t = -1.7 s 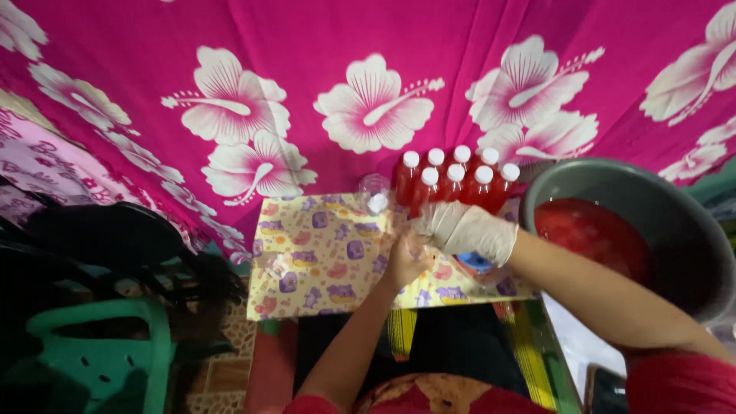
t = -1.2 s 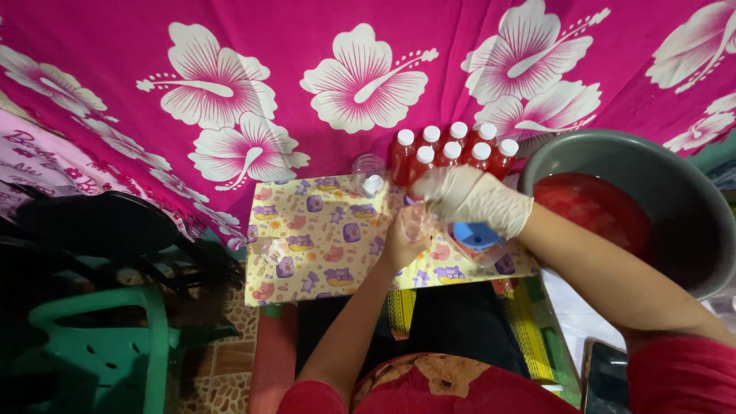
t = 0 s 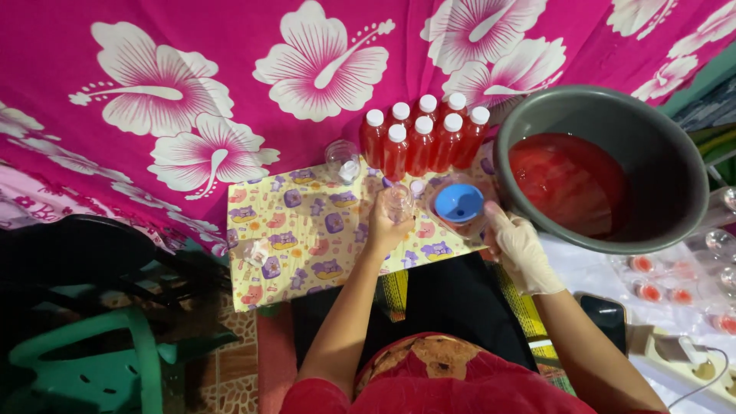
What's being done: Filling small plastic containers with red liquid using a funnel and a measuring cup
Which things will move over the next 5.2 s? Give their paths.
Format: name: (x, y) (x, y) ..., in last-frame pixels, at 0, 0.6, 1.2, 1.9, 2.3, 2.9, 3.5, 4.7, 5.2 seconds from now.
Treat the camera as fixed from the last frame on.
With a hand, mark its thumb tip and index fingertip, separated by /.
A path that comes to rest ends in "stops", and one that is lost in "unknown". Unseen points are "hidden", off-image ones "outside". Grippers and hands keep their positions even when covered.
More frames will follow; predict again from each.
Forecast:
blue plastic funnel: (459, 204) (455, 202) (461, 193) (466, 201) (466, 206) (473, 203) (470, 208) (575, 115) (561, 129)
right hand: (483, 203)/(485, 233) (464, 197)/(471, 221) (472, 192)/(471, 216) (484, 199)/(481, 223) (487, 203)/(486, 227) (490, 199)/(487, 226) (492, 204)/(488, 229) (609, 118)/(610, 135) (567, 115)/(577, 126)

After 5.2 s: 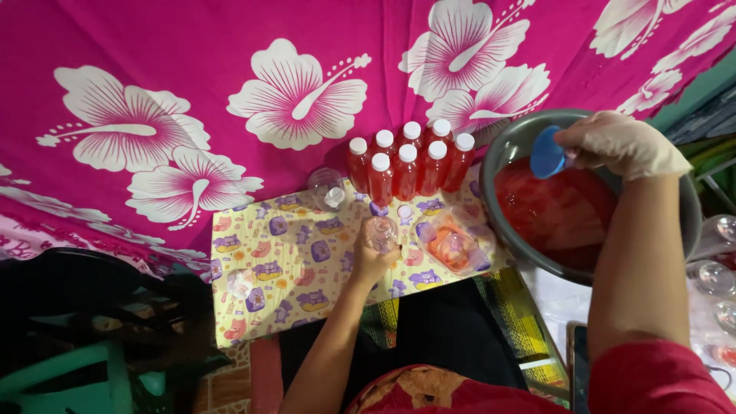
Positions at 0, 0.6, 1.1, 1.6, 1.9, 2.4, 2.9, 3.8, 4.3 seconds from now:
blue plastic funnel: (549, 153) (566, 157) (558, 156) (563, 159) (564, 162) (564, 167) (554, 170) (556, 173) (570, 168)
right hand: (554, 138)/(565, 149) (565, 150)/(585, 160) (562, 144)/(580, 170) (579, 160)/(583, 173) (578, 165)/(581, 179) (560, 156)/(574, 167) (554, 166)/(562, 175) (547, 162)/(577, 182) (572, 169)/(572, 180)

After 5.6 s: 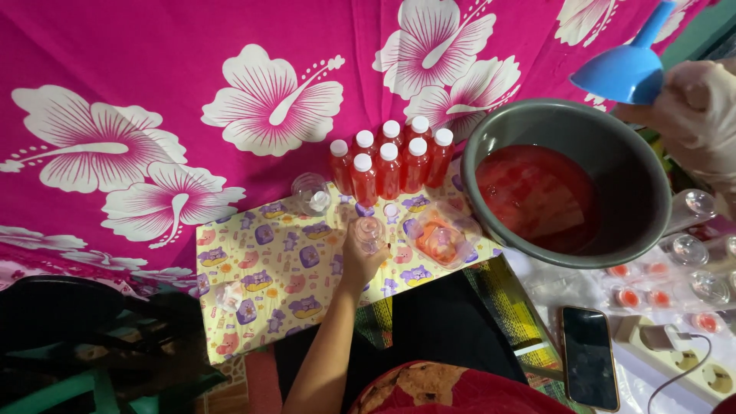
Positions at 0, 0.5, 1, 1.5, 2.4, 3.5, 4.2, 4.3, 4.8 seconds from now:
blue plastic funnel: (623, 71) (632, 83) (642, 87) (577, 130) (578, 147) (523, 123) (374, 188) (370, 192) (367, 216)
right hand: (621, 107)/(625, 103) (648, 109)/(685, 131) (650, 115)/(675, 129) (575, 161)/(621, 170) (610, 126)/(605, 125) (552, 106)/(545, 115) (385, 158)/(389, 169) (383, 165)/(386, 173) (379, 187)/(384, 206)

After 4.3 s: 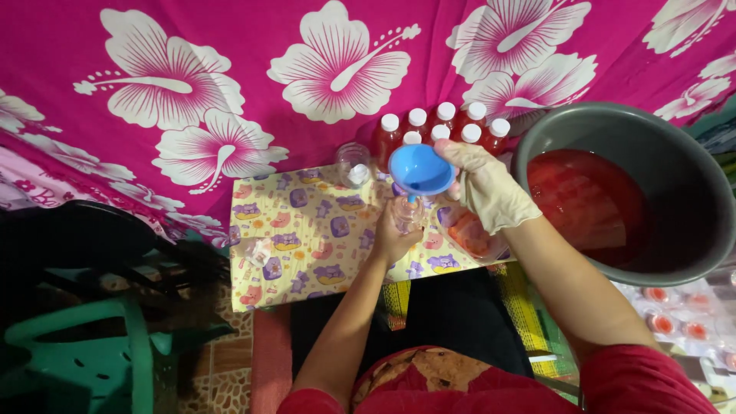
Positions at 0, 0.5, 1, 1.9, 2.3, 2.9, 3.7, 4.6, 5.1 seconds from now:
blue plastic funnel: (421, 170) (411, 194) stops
right hand: (440, 145)/(440, 154) (429, 168)/(429, 188) (509, 147)/(465, 179) (561, 220)/(572, 243) (504, 272)/(499, 269) (485, 237)/(505, 244) (477, 234)/(495, 245) (485, 248)/(486, 246) (479, 230)/(473, 228)

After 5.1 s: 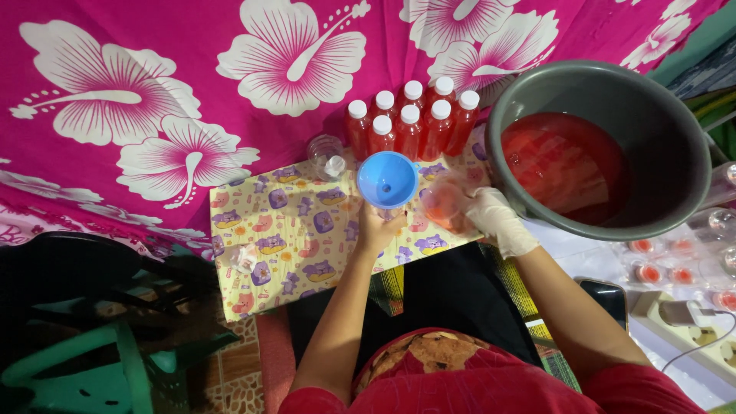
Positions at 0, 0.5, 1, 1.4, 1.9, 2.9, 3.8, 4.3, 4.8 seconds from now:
blue plastic funnel: (388, 181) (386, 180) (386, 180) (384, 180) (385, 179) (377, 196) stops
clear measuring cup: (444, 202) (438, 186) (450, 171) (474, 143) (498, 119) (540, 123) (524, 145) (519, 180) (537, 144)
left hand: (404, 216)/(389, 189) (402, 216)/(389, 193) (405, 214)/(389, 194) (403, 217)/(388, 193) (403, 214)/(388, 191) (396, 222)/(387, 226) (396, 220)/(390, 221) stops
right hand: (462, 205)/(457, 204) (446, 186)/(464, 194) (469, 173)/(464, 178) (488, 143)/(492, 148) (524, 112)/(527, 120) (546, 125)/(563, 131) (538, 162)/(532, 154) (544, 176)/(534, 180) (555, 144)/(554, 145)

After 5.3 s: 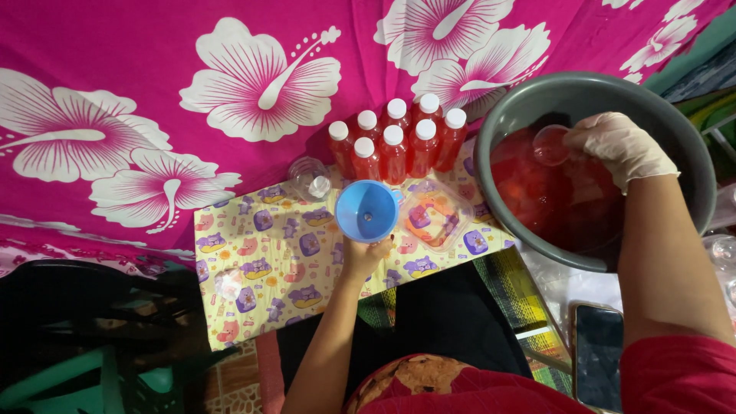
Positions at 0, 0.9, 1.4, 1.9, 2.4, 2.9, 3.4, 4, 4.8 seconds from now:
clear measuring cup: (552, 146) (547, 145) (549, 148) (534, 157) (517, 163) (549, 122) (565, 107) (575, 100) (567, 105)
left hand: (390, 237)/(386, 231) (387, 237)/(382, 234) (387, 238)/(384, 234) (388, 237)/(385, 232) (388, 239)/(385, 230) (386, 240)/(384, 235) (391, 233)/(381, 238) (386, 240)/(378, 220) (386, 239)/(373, 217)
right hand: (566, 145)/(565, 148) (547, 130)/(569, 164) (555, 139)/(573, 160) (530, 144)/(547, 155) (530, 151)/(535, 167) (571, 111)/(570, 123) (591, 96)/(589, 107) (604, 88)/(599, 95) (597, 94)/(593, 99)

